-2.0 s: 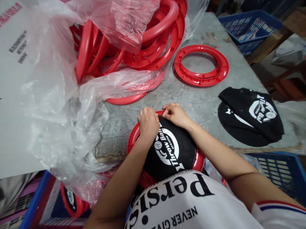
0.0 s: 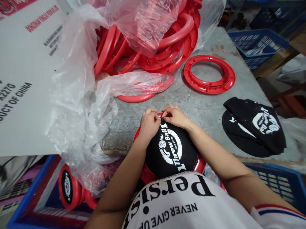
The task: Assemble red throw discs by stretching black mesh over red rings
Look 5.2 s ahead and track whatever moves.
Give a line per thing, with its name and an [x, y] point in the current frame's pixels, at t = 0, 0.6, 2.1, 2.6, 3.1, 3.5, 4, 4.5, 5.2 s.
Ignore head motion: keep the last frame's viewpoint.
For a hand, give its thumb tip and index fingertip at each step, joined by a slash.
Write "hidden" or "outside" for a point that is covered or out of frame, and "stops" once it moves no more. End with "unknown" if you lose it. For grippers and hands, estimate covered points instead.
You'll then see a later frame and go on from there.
left hand: [157, 118]/[159, 121] [156, 117]/[157, 119] [161, 126]/[161, 126] [161, 122]/[161, 124] [158, 119]/[159, 121] [158, 119]/[159, 121] [158, 118]/[158, 120] [159, 119]/[158, 121] [155, 126]/[155, 126]
right hand: [164, 118]/[162, 119] [164, 116]/[164, 118] [173, 121]/[171, 120] [172, 122]/[171, 120] [170, 117]/[168, 115] [165, 118]/[165, 120] [166, 117]/[167, 119] [166, 115]/[163, 116] [162, 120]/[161, 121]

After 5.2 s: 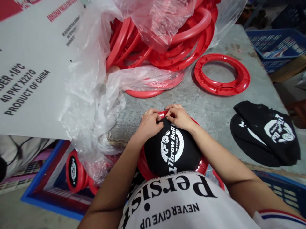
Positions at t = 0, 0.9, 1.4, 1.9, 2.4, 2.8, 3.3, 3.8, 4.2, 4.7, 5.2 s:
left hand: [161, 122]/[160, 123] [156, 116]/[157, 117] [156, 116]/[157, 118] [148, 120]/[155, 119] [156, 122]/[156, 123] [152, 121]/[153, 122] [152, 120]/[153, 121] [151, 119]/[153, 121] [151, 120]/[152, 121] [145, 129]/[151, 128] [151, 125]/[151, 126]
right hand: [168, 118]/[167, 118] [165, 115]/[166, 117] [165, 114]/[166, 117] [164, 115]/[161, 115] [159, 120]/[160, 121] [160, 119]/[160, 120] [160, 118]/[159, 120] [159, 117]/[160, 119] [160, 117]/[160, 119] [162, 108]/[158, 107] [155, 122]/[155, 122]

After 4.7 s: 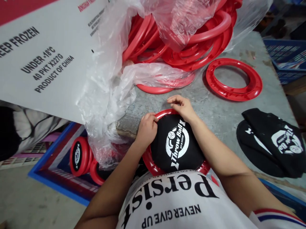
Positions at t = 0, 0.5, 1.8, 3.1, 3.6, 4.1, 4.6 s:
red ring with black Throw Ball mesh: [176, 144] [176, 144] [176, 144] [171, 142] stops
left hand: [153, 123]/[158, 122] [158, 120]/[158, 121] [152, 120]/[153, 121] [160, 112]/[160, 113] [166, 111]/[169, 111] [162, 114]/[164, 115] [161, 112]/[164, 114]
right hand: [171, 105]/[167, 103] [162, 118]/[162, 118] [160, 116]/[163, 117] [173, 105]/[173, 105] [185, 107]/[185, 107] unknown

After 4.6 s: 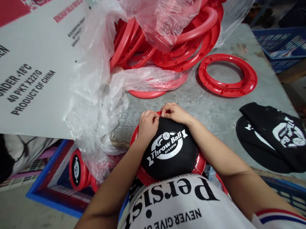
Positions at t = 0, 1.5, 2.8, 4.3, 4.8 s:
left hand: [156, 118]/[159, 120] [154, 116]/[156, 118] [158, 126]/[157, 127] [161, 118]/[161, 120] [160, 117]/[161, 119]
right hand: [161, 116]/[163, 116] [162, 114]/[164, 116] [197, 130]/[192, 126] [168, 118]/[168, 118] [167, 116]/[168, 118]

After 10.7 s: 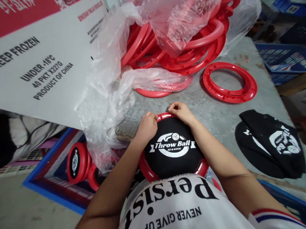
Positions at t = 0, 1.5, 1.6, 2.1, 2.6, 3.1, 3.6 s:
left hand: [153, 120]/[159, 119] [154, 119]/[156, 123] [154, 119]/[156, 122] [154, 120]/[156, 123] [154, 121]/[156, 123] [153, 121]/[155, 123] [144, 122]/[150, 121]
right hand: [168, 110]/[169, 111] [160, 118]/[162, 119] [160, 117]/[163, 119] [161, 118]/[163, 120] [162, 118]/[164, 119] [161, 118]/[164, 120] [164, 114]/[161, 114]

